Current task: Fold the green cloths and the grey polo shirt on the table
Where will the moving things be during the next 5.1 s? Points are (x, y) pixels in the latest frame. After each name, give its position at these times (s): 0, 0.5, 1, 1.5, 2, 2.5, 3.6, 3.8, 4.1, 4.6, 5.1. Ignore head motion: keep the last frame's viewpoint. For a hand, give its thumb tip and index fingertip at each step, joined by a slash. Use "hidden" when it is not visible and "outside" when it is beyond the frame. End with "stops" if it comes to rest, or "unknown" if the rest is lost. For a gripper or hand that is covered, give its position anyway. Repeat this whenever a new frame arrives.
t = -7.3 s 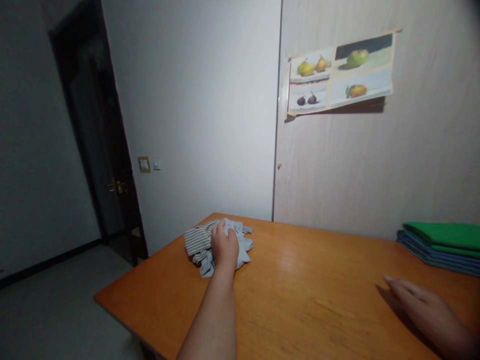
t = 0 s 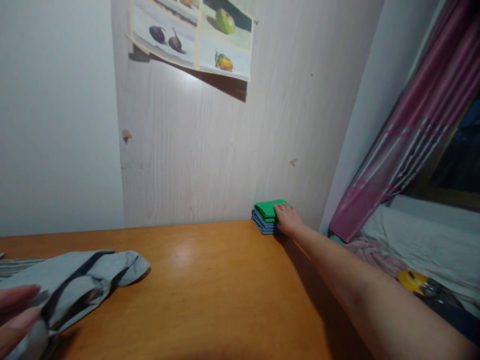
green cloth: (270, 209) (275, 199) (243, 227) outside outside outside outside outside outside outside outside
right hand: (280, 219)/(274, 207) (286, 206)/(283, 202) (253, 218)/(253, 225) (139, 336)/(166, 338) (238, 300)/(246, 300) (254, 297)/(256, 298) (225, 343)/(220, 336) (226, 322)/(223, 318) (220, 322)/(218, 318) (214, 353)/(208, 350) outside

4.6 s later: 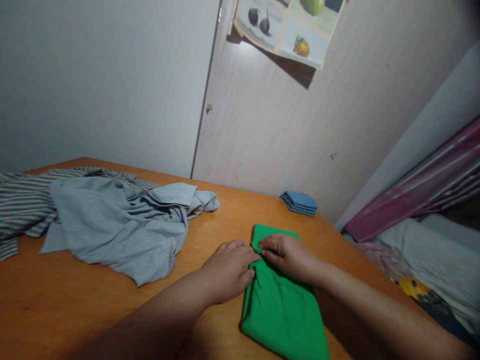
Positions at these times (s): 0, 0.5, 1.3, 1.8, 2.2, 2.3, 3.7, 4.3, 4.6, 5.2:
green cloth: (281, 293) (280, 295) (282, 299) (282, 297) (281, 296) (282, 297) (280, 291) (278, 291) (274, 289) (275, 276)
left hand: (251, 272)/(261, 263) (242, 263)/(258, 249) (252, 297)/(260, 256) (250, 289)/(258, 254) (265, 297)/(259, 256) (265, 298)/(259, 256) (247, 276)/(260, 256) (255, 271)/(259, 253) (254, 269)/(259, 251) (253, 268)/(260, 259)
right hand: (264, 253)/(258, 253) (269, 257)/(256, 255) (267, 277)/(269, 275) (271, 264)/(273, 266) (272, 272)/(274, 272) (274, 277)/(276, 275) (264, 274)/(269, 272) (261, 276)/(266, 272) (266, 281)/(261, 265) outside/(266, 299)

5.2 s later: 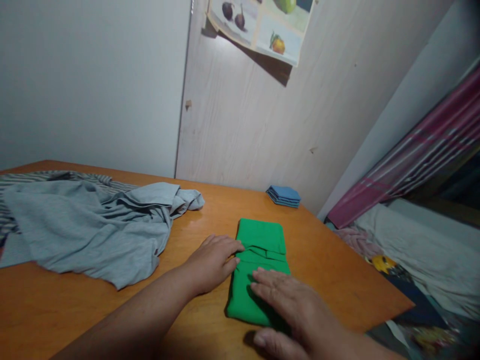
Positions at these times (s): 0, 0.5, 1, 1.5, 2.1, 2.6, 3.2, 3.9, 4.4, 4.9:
green cloth: (259, 266) (261, 265) (262, 265) (280, 262) (275, 254) (275, 254) (276, 255) (280, 268) (266, 260) (269, 264)
left hand: (238, 261)/(246, 252) (238, 257)/(246, 254) (232, 259)/(245, 259) (248, 274)/(242, 273) (251, 267)/(244, 269) (243, 266)/(248, 246) (251, 285)/(262, 254) (259, 253)/(250, 230) (253, 239)/(262, 236) (256, 270)/(267, 253)
right hand: (262, 340)/(249, 287) (281, 323)/(258, 296) (281, 320)/(263, 296) (288, 257)/(282, 255) (266, 234)/(263, 234) (263, 236)/(261, 236) (258, 235)/(263, 241) (277, 246)/(279, 240) (271, 247)/(277, 242) (276, 282)/(268, 232)

